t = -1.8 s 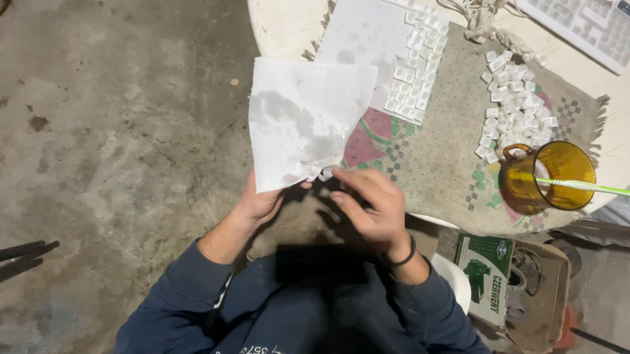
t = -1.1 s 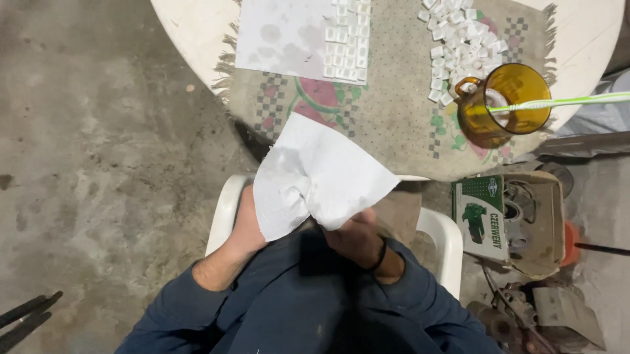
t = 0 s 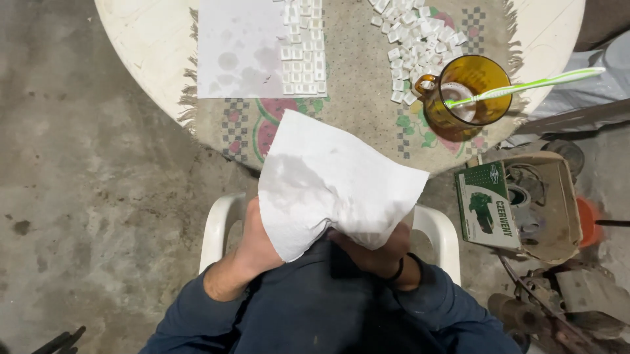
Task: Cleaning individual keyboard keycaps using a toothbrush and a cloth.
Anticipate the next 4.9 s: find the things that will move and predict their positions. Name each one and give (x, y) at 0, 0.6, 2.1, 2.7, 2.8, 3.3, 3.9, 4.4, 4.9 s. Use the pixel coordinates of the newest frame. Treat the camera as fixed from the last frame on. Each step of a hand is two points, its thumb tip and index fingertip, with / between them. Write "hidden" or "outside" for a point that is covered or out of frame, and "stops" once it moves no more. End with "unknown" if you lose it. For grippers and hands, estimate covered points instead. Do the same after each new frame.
white paper towel: (335, 185) (338, 196) (340, 192) (339, 200) (337, 206) (339, 217) (339, 218) (334, 216) (340, 212)
left hand: (320, 224)/(322, 201) (329, 220)/(327, 188) (341, 214)/(346, 201) (323, 233)/(323, 218) (339, 248)/(346, 231) (337, 217)/(340, 202) (337, 222)/(335, 187) (330, 207)/(331, 186) (339, 211)/(338, 193)
right hand: (334, 231)/(354, 205) (346, 215)/(353, 196) (347, 203)/(341, 187) (366, 200)/(360, 183) (359, 202)/(355, 186) (352, 206)/(354, 195) (348, 207)/(355, 198) (351, 202)/(354, 188) (350, 203)/(356, 190)

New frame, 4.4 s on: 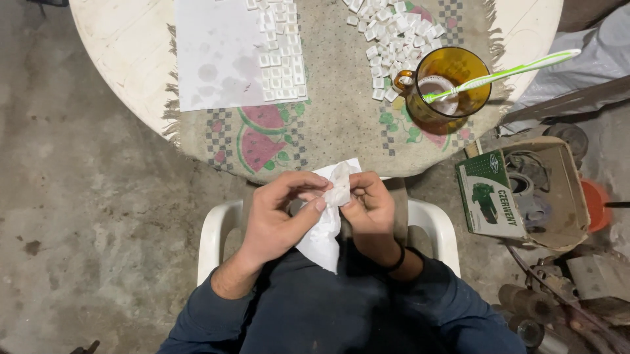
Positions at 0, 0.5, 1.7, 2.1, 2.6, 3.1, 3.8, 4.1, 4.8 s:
white paper towel: (328, 211) (333, 207) (324, 198) (322, 201) (321, 207) (320, 200) (319, 204) (322, 203) (323, 209)
left hand: (321, 202)/(321, 181) (329, 206)/(327, 187) (317, 195)/(315, 182) (311, 191)/(312, 183) (314, 197)/(311, 182) (307, 190)/(306, 180) (310, 196)/(305, 176) (310, 198)/(309, 179) (310, 199)/(312, 185)
right hand: (346, 196)/(348, 182) (345, 197)/(351, 184) (330, 219)/(333, 174) (326, 208)/(329, 175) (331, 207)/(322, 175) (326, 204)/(319, 173) (325, 207)/(324, 176) (336, 197)/(340, 176) (329, 195)/(324, 189)

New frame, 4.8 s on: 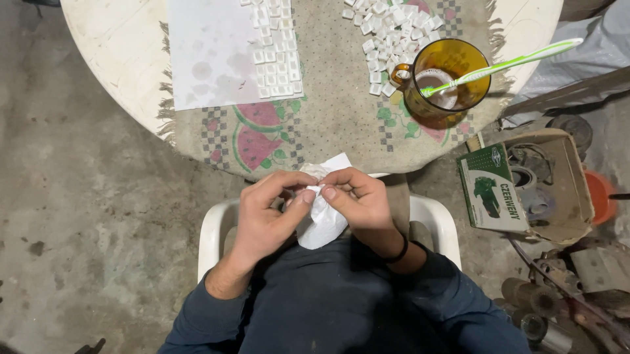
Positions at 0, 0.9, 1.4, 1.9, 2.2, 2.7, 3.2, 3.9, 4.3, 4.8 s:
white paper towel: (322, 205) (329, 165) (336, 162) (334, 159) (333, 150) stops
left hand: (308, 195)/(310, 181) outside outside outside (260, 7)/outside (261, 9)/(257, 5) (265, 6)/(262, 2) (277, 5)/(276, 0) (281, 4)/(276, 1) (284, 3)/outside
right hand: (328, 191)/(323, 185) (373, 116)/(369, 110) (372, 130)/(371, 123) (369, 128)/(369, 125) (371, 120)/(367, 117) (371, 126)/(366, 123) stops

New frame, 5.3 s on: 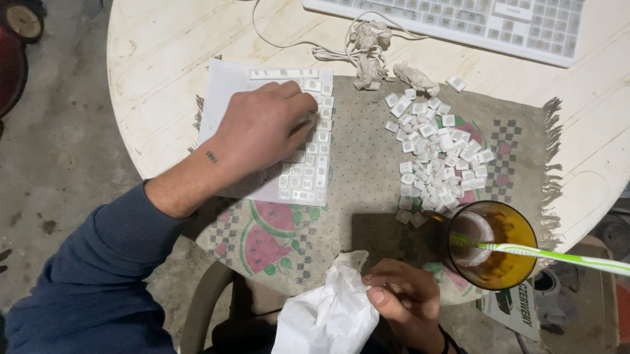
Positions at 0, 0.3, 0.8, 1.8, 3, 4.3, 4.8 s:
left hand: (309, 123)/(303, 113) (297, 143)/(292, 135) (296, 145)/(304, 134) (301, 137)/(296, 130) (312, 135)/(308, 123) (313, 135)/(306, 123) (317, 131)/(303, 120)

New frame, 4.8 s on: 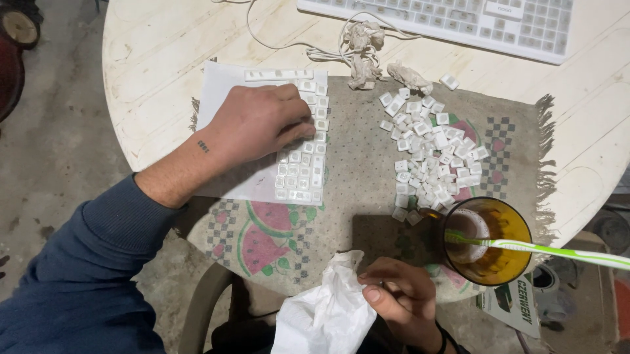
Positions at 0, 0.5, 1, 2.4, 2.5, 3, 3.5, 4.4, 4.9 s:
white paper towel: (327, 309) (326, 309) (327, 309) (326, 310) (326, 310) (325, 309) (324, 308) (314, 304) (128, 181)
small white keycap: hidden hidden hidden (276, 87) (276, 87) (275, 87) (290, 83) (318, 76) (318, 76)
left hand: (311, 132)/(297, 121) (306, 124)/(295, 115) (298, 118)/(290, 110) (271, 87)/(262, 88) (273, 89)/(263, 86) (274, 94)/(272, 80) (297, 84)/(297, 67) (296, 307)/(318, 283) (114, 173)/(101, 140)
right hand: (372, 293)/(367, 280) (372, 293)/(366, 281) (371, 293)/(368, 282) (371, 294)/(367, 283) (370, 294)/(366, 282) (371, 293)/(366, 283) (369, 292)/(367, 281) (354, 314)/(350, 299) outside

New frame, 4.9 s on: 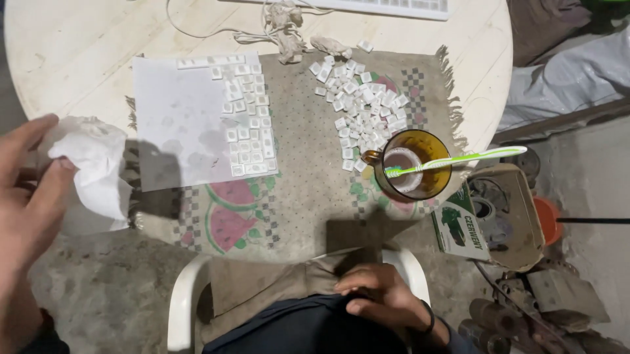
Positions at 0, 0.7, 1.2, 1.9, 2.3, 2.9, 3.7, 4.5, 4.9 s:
white paper towel: (89, 172) (124, 135) stops
wide white keycap: hidden hidden hidden (349, 132) (324, 250) (324, 244) (288, 228) (293, 220) (340, 208)
green and white toothbrush: (456, 159) (456, 159) (456, 159) (456, 159) (456, 159) (456, 159) (429, 158) (436, 173) (429, 213)
left hand: (73, 165)/(51, 134) (321, 120)/(324, 82) (378, 101)/(377, 79) (356, 142)/(349, 125) (320, 258)/(316, 244) (325, 254)/(331, 235) (286, 238)/(290, 211) (295, 227)/(298, 209) (342, 218)/(343, 201)
right hand: (353, 302)/(343, 283) (353, 243)/(353, 231) (359, 242)/(356, 232) (354, 250)/(351, 239) (334, 279)/(335, 250) (337, 252)/(340, 240) (474, 159)/(447, 145) (473, 186)/(456, 165) (453, 243)/(448, 228)

